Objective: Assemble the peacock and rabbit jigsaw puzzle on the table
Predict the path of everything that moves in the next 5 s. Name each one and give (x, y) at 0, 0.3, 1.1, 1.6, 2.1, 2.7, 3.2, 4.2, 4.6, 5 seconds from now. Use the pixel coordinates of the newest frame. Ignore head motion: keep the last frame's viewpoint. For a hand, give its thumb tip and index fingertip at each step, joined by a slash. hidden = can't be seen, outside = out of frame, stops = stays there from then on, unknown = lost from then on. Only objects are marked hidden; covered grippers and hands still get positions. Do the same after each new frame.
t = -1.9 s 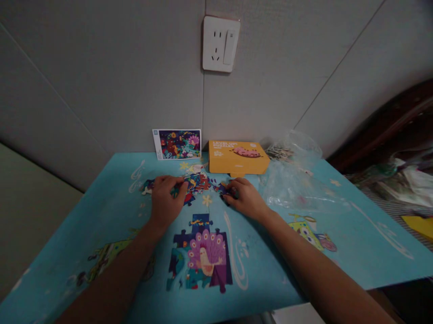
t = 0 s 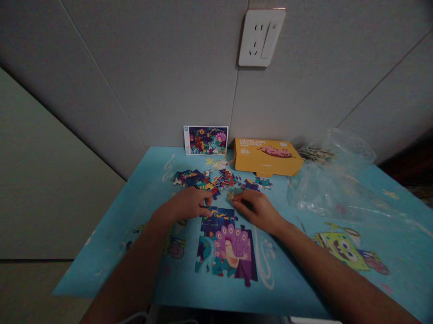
dark blue puzzle piece with orange patch: hidden hidden hidden hidden (253, 185) (257, 178) (241, 187) (233, 196) (239, 194) (250, 189)
left hand: (210, 213)/(208, 209) (213, 219)/(212, 210) (215, 218)/(217, 209) (213, 218)/(215, 211) (213, 217)/(213, 210) (221, 205)/(220, 203) (228, 205)/(238, 190) (227, 212)/(238, 201) (229, 213)/(247, 200) (216, 185)/(218, 176)
right hand: (234, 203)/(233, 205) (234, 203)/(233, 205) (241, 199)/(239, 202) (239, 224)/(234, 229) (253, 190)/(259, 181) (257, 184)/(264, 178) (241, 201)/(239, 184) (236, 206)/(246, 210) (240, 201)/(243, 203) (248, 196)/(257, 191)

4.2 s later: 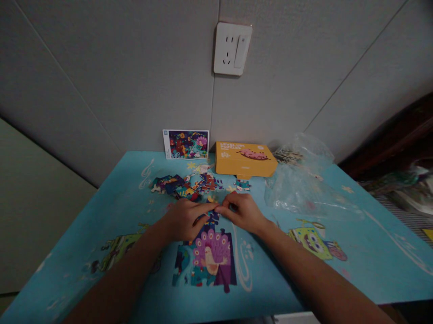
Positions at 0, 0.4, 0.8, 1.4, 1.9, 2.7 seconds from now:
dark blue puzzle piece with orange patch: (213, 201) (218, 199) (230, 192) (231, 192) (228, 192) (241, 183)
dark purple and red puzzle piece: hidden hidden (230, 198) (230, 199) (229, 199) (240, 188)
left hand: (207, 218)/(218, 205) (209, 219)/(226, 204) (196, 190)/(198, 181) (197, 191)/(194, 182) stops
right hand: (216, 210)/(226, 213) (219, 205)/(223, 207) (229, 199)/(237, 194) (227, 201)/(234, 194) (228, 202)/(230, 194) (247, 184)/(243, 180)

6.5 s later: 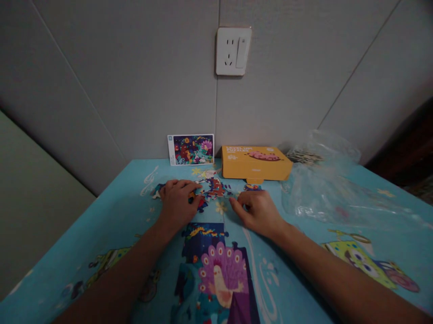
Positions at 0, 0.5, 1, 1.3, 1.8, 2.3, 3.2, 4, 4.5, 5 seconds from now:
teal and white puzzle piece: (206, 185) (223, 190) (241, 186) (246, 189) hidden hidden hidden hidden hidden hidden
purple and orange puzzle piece: hidden hidden (222, 198) (218, 195) (228, 193) (245, 190) hidden hidden hidden hidden
blue and teal puzzle piece: hidden hidden hidden hidden hidden (207, 186) (221, 195) (246, 189) hidden hidden
left hand: (199, 194)/(202, 187) (212, 204)/(217, 185) (211, 205)/(219, 184) (209, 201)/(216, 182) (212, 204)/(217, 184) (202, 194)/(201, 185) (210, 198)/(216, 192) (208, 203)/(210, 190) (207, 203)/(211, 191) (209, 204)/(214, 194)
right hand: (231, 199)/(244, 216) (225, 198)/(227, 197) (248, 181)/(248, 192) (253, 183)/(256, 187) (238, 188)/(240, 197) (253, 184)/(256, 183) (231, 194)/(228, 189) (254, 179)/(258, 182) (227, 196)/(221, 180) (223, 200)/(216, 191)

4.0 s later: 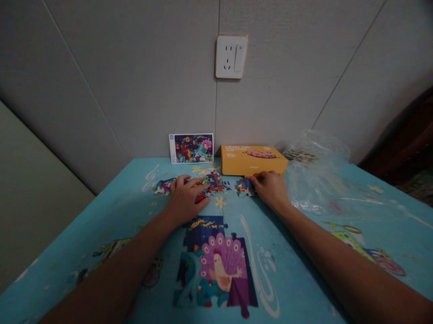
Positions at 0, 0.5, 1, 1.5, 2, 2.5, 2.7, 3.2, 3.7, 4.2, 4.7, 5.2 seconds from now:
dark multicolored puzzle piece: (213, 179) (213, 179) (212, 181) (212, 185) (222, 187) (236, 183) (245, 183) hidden hidden hidden hidden hidden
red and light blue puzzle piece: hidden hidden hidden hidden hidden (219, 186) (219, 186) (220, 186) (238, 175) hidden hidden hidden
teal patterned puzzle piece: hidden hidden hidden hidden hidden hidden hidden hidden (222, 186) (217, 188) (218, 192) (221, 197)
left hand: (207, 199)/(209, 186) (207, 199)/(210, 188) (209, 199)/(213, 190) (212, 196)/(212, 174) (215, 202)/(222, 177) (208, 197)/(209, 179) (208, 199)/(209, 184) (207, 200)/(212, 190) (207, 198)/(209, 190) (203, 195)/(202, 184) stops
right hand: (252, 176)/(255, 180) (226, 191)/(220, 176) (222, 194)/(216, 186) (221, 203)/(211, 196) (225, 191)/(223, 184) (244, 179)/(241, 178) (253, 176)/(251, 176) (223, 199)/(218, 185) (239, 181)/(242, 179) (222, 197)/(219, 185) (225, 201)/(225, 190) (231, 195)/(223, 190)

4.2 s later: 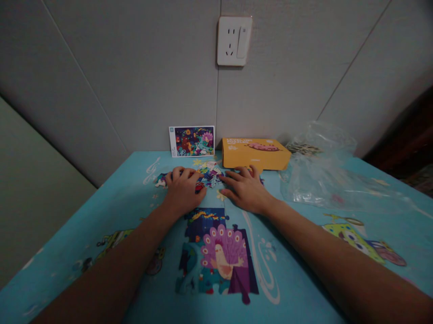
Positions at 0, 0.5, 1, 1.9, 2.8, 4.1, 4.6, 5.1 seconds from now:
teal patterned puzzle piece: (218, 181) (220, 185) (223, 190) (244, 178) hidden hidden hidden hidden
light blue and purple puzzle piece: hidden hidden (211, 176) (211, 176) (217, 191) (228, 192) (229, 216) (242, 177)
left hand: (204, 187)/(203, 177) (207, 188)/(203, 178) (205, 188)/(203, 178) (203, 187)/(204, 177) (214, 198)/(216, 187) (215, 191)/(218, 190) (215, 211)/(218, 210) (212, 194)/(212, 184)
right hand: (223, 190)/(221, 178) (227, 193)/(227, 183) (233, 187)/(224, 182) (253, 170)/(250, 169) (224, 196)/(225, 190) (233, 185)/(229, 185) (231, 204)/(232, 208) (249, 170)/(248, 173)

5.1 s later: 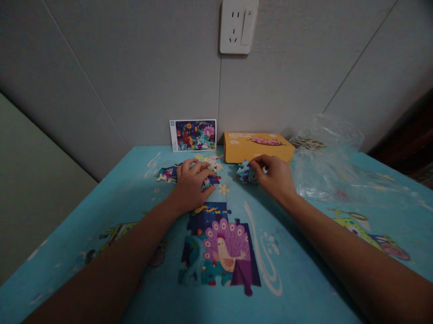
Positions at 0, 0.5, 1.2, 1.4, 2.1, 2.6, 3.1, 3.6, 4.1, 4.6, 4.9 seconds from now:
indigo puzzle piece with pale tab: (214, 179) (214, 177) (225, 182) (231, 183) (232, 207) (244, 171) hidden hidden hidden hidden hidden
reddish brown puzzle piece: hidden hidden hidden hidden (204, 174) (203, 177) (213, 171) (245, 165) (245, 168) hidden hidden
left hand: (213, 188)/(214, 178) (211, 186)/(210, 171) (216, 179)/(217, 178) (220, 187)/(221, 190) (206, 177)/(204, 172) (207, 181)/(204, 170) (210, 181)/(211, 161) (202, 185)/(205, 161) (197, 183)/(202, 162) (197, 181)/(198, 163) (203, 177)/(202, 162)
right hand: (252, 164)/(251, 167) (254, 160)/(255, 162) (230, 184)/(229, 185) (234, 176)/(230, 178) (233, 196)/(235, 203) (252, 163)/(252, 167) (243, 167)/(243, 164) (251, 161)/(250, 161) (248, 165)/(248, 164) (244, 170)/(241, 171) (240, 172)/(238, 172)

